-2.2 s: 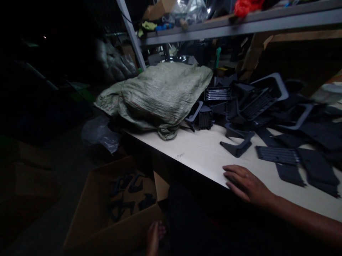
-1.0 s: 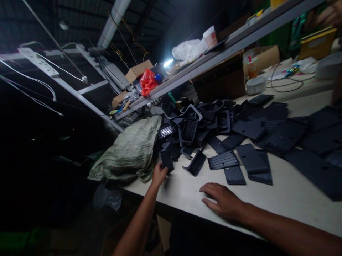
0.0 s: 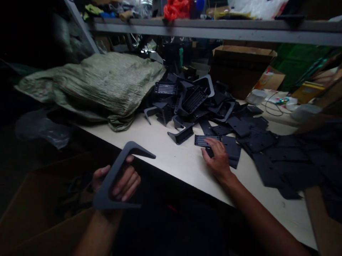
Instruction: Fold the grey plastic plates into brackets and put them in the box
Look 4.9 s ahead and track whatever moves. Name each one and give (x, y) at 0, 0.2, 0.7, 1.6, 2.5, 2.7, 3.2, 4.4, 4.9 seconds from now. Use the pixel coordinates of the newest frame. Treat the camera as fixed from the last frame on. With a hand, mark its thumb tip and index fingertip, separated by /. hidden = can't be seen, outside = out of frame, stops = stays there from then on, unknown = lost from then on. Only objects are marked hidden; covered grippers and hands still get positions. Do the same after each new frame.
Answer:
grey U-shaped ribbed bracket: (115, 176) (110, 188) (127, 188) (122, 185) (141, 184) (139, 183) (143, 180) (153, 191) (150, 163)
grey plate with keyhole: (231, 147) (228, 144) (241, 142) (196, 152) (152, 183) (151, 185) (156, 192) (159, 201) (157, 159)
left hand: (109, 167)/(129, 159) (105, 178)/(124, 168) (119, 178)/(138, 168) (93, 174)/(121, 167) (126, 169)/(147, 167) (127, 170)/(147, 166) (131, 165)/(147, 164) (146, 172)/(143, 190) (139, 158)/(143, 161)
right hand: (204, 149)/(203, 140) (218, 146)/(224, 137) (235, 146)/(242, 140) (188, 168)/(191, 155) (144, 205)/(144, 184) (144, 196)/(147, 174) (141, 188)/(144, 186) (152, 177)/(161, 190) (171, 151)/(172, 158)

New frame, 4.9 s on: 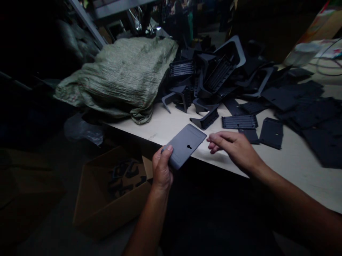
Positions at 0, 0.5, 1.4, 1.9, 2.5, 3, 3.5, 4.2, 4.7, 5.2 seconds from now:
grey U-shaped ribbed bracket: (183, 149) (183, 154) (185, 162) (184, 162) (226, 155) (217, 130) (235, 138) (226, 142) (173, 167) hidden
grey plate with keyhole: (186, 145) (186, 172) (193, 172) (192, 171) (227, 152) (217, 126) (236, 140) (230, 149) (177, 173) hidden
left hand: (172, 145)/(176, 148) (174, 143)/(189, 147) (179, 151)/(184, 150) (177, 147)/(180, 147) (209, 138)/(208, 146) (209, 126)/(209, 127) (233, 148)/(228, 144) (221, 128)/(227, 131) (178, 149)/(179, 160) (149, 171)/(145, 176)

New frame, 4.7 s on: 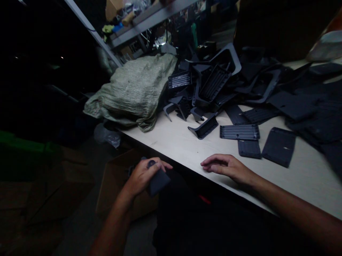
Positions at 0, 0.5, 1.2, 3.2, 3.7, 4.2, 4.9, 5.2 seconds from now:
grey U-shaped ribbed bracket: (206, 128) (206, 128) (203, 130) hidden (163, 186) (179, 170) (174, 164) (173, 164)
grey plate with keyhole: (239, 132) (239, 132) (239, 132) (226, 130) (213, 146) (207, 142) (174, 162) (172, 162)
left hand: (163, 161)/(166, 171) (148, 176)/(146, 179) (158, 181)/(160, 183) unknown
right hand: (210, 169)/(204, 164) (212, 163)/(207, 162) (210, 133)/(202, 122) (233, 138)/(232, 133) (221, 137)/(215, 132) (207, 153)/(207, 141) (174, 179)/(174, 160) (173, 179)/(172, 161)

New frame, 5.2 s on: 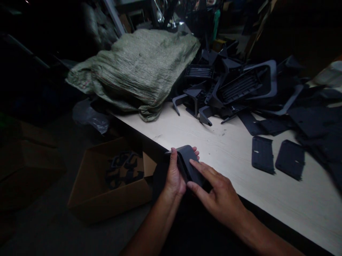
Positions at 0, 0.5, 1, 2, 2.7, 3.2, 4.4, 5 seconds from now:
grey U-shaped ribbed bracket: (182, 164) (183, 161) (187, 171) (200, 186) (182, 158) (190, 162) (189, 180) (204, 189)
grey plate with keyhole: (190, 164) (192, 171) (195, 184) (202, 193) (186, 154) (190, 184) (193, 187) (206, 194)
left hand: (172, 147)/(193, 149) (177, 151)/(195, 149) (181, 148)/(185, 154) (195, 165)/(184, 180) (174, 157)/(176, 159) (179, 152)/(194, 158) (181, 155)/(185, 157) (191, 170)/(185, 183)
right hand: (192, 184)/(190, 162) (196, 174)/(196, 156) (190, 181)/(189, 179) (207, 172)/(214, 186) (217, 153)/(213, 158) unknown

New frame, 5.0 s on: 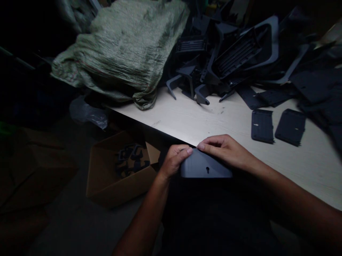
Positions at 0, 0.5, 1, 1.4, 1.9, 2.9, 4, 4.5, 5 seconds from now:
grey U-shaped ribbed bracket: (203, 161) (186, 143) (189, 144) (194, 145) (188, 141) (125, 152) hidden hidden hidden
grey plate with keyhole: (205, 166) (190, 139) (189, 163) (199, 156) (196, 151) (127, 146) hidden hidden hidden
grey U-shaped ribbed bracket: (202, 93) (202, 93) (202, 93) (202, 93) (202, 93) (202, 93) (201, 93) (203, 103) (218, 98)
left hand: (189, 146)/(185, 159) (172, 139)/(171, 152) (179, 132)/(192, 140) (187, 135)/(196, 136) (181, 132)/(189, 132) (111, 157)/(123, 153) (146, 159)/(156, 160) unknown
right hand: (199, 145)/(200, 151) (202, 146)/(200, 154) (193, 170)/(193, 171) (193, 156)/(189, 152) (190, 154)/(190, 151) (198, 136)/(198, 136) (206, 101)/(208, 98) (210, 111)/(205, 112) (235, 99)/(226, 102)

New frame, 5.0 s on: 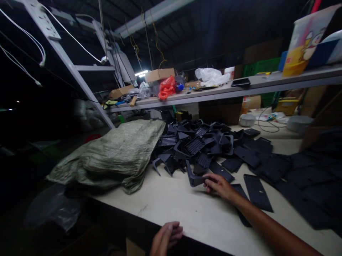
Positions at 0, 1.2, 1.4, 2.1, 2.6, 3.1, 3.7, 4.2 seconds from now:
grey U-shaped ribbed bracket: (196, 176) (197, 197) (199, 199) (202, 226) (196, 222) (180, 208) (181, 195) (184, 201)
grey plate with keyhole: (242, 203) (241, 207) (238, 202) (226, 209) (219, 198) (188, 207) (191, 208) (194, 215)
left hand: (169, 225)/(179, 225) (191, 184)/(201, 176) (190, 184)/(203, 179) (185, 196)/(208, 209) (174, 199)/(193, 194) (168, 191)/(186, 189) (177, 191)/(191, 185) (179, 183)/(181, 189)
right hand: (205, 181)/(202, 179) (254, 233)/(248, 231) (255, 220)/(246, 214) (244, 218)/(239, 201) (222, 210)/(219, 195) (190, 224)/(185, 201) (189, 197)/(189, 191) (185, 208)/(186, 202)

